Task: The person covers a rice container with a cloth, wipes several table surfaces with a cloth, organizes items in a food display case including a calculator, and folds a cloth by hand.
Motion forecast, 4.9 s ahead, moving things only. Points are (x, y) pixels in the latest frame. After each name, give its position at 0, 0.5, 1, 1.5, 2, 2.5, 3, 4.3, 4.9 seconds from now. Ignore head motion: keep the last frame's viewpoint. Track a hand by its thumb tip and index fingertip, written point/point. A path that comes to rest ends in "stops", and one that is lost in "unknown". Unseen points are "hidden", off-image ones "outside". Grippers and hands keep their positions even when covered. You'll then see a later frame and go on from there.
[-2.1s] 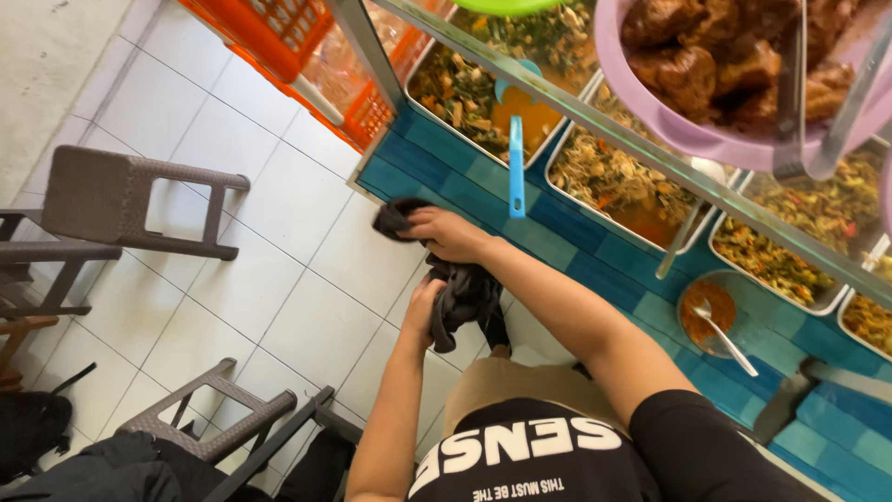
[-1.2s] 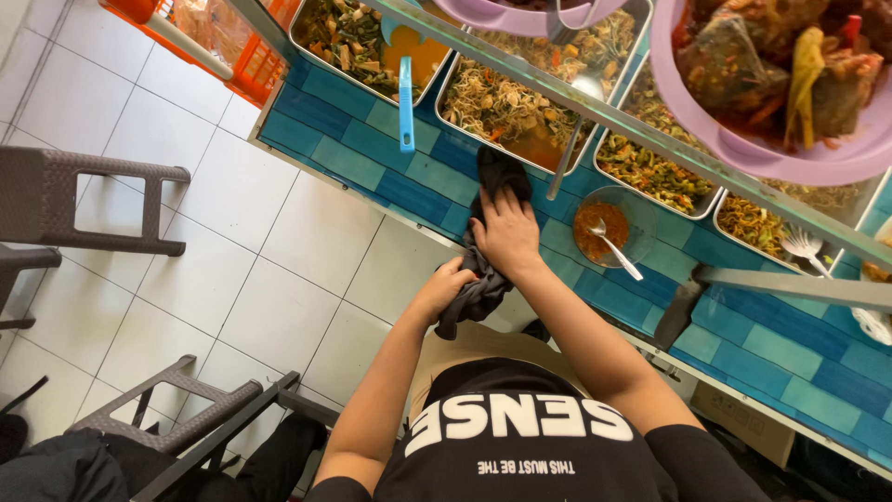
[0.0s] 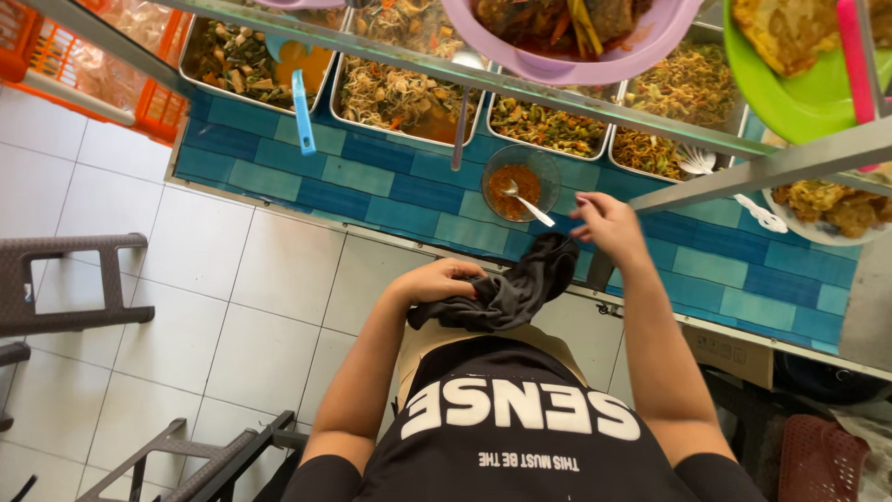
dark grey cloth: (505, 290) (501, 297) (529, 295) (538, 297) (535, 295) (534, 292) (540, 297) (550, 300) (496, 256)
glass bowl of chili sauce: (520, 185) (530, 196) (649, 284) (732, 261) (734, 251) stops
small metal spoon: (528, 204) (537, 216) (648, 307) (713, 280) (716, 273) (726, 269) (739, 260) (749, 276) (749, 276)
left hand: (473, 295)/(489, 287) (464, 301)/(482, 294) (500, 299)/(520, 296) (525, 296)/(539, 293) (517, 292)/(532, 290) (515, 289)/(531, 287) (529, 298)/(544, 296) (521, 299)/(559, 294) (472, 266)/(480, 251)
right hand: (583, 202)/(577, 194) (562, 209)/(559, 190) (679, 309)/(673, 287) (739, 292)/(740, 280) (717, 320)/(702, 313) (742, 283)/(755, 282) (752, 278)/(750, 261) (570, 281)/(571, 262) (497, 216)/(513, 176)

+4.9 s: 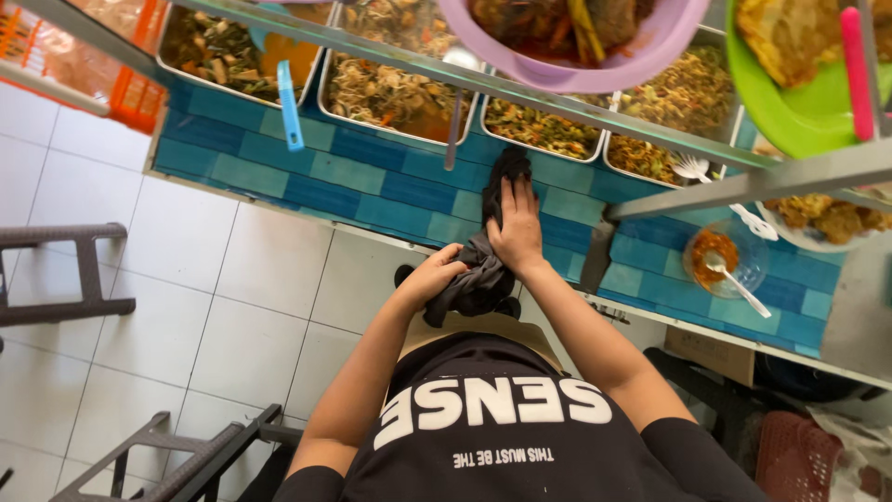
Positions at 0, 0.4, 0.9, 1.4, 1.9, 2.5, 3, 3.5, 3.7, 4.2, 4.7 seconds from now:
dark grey cloth: (488, 258) (451, 255) (461, 274) (357, 244) (345, 258) (464, 262) (523, 281) (584, 293) (578, 330) (565, 305) (528, 312)
left hand: (464, 268)/(472, 252) (437, 265)/(445, 255) (445, 283)/(455, 277) (340, 259)/(348, 246) (338, 252)/(351, 243) (467, 270)/(469, 256) (527, 286)/(531, 276) (585, 302)/(589, 286) (584, 312)/(595, 288) (540, 306)/(525, 246) (518, 293)/(513, 258)
right hand: (490, 217)/(507, 177) (455, 215)/(448, 174) (480, 259)/(478, 222) (336, 209)/(323, 172) (339, 220)/(304, 210) (496, 241)/(477, 214) (549, 260)/(535, 238) (615, 285)/(610, 261) (622, 325)/(595, 305) (604, 302)/(598, 272) (535, 343)/(544, 268)

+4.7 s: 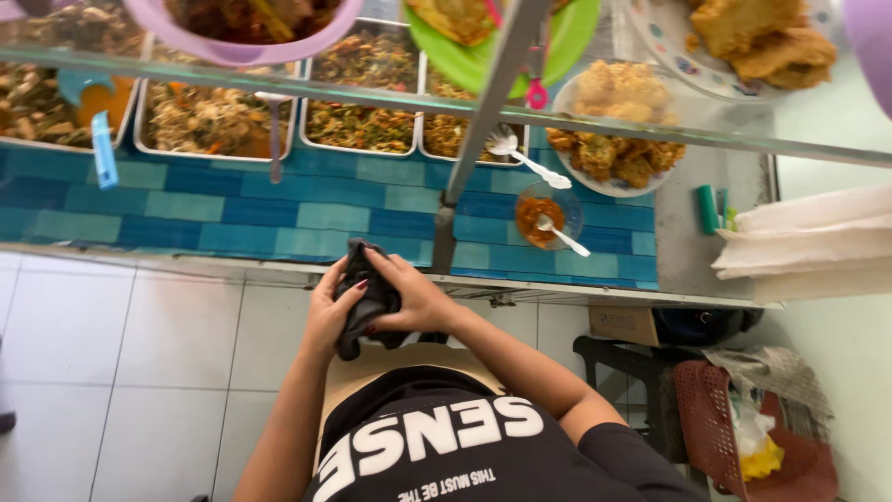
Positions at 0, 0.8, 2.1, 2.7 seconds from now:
dark grey cloth: (369, 300) (253, 246) (330, 316) (436, 340)
white curtain: (808, 240) (808, 240) (808, 240) outside
left hand: (362, 286)/(355, 254) (203, 289)/(210, 277) (319, 305)/(329, 256) (425, 329)/(430, 283)
right hand: (373, 325)/(366, 252) (248, 242)/(256, 198) (670, 262)/(684, 251) outside

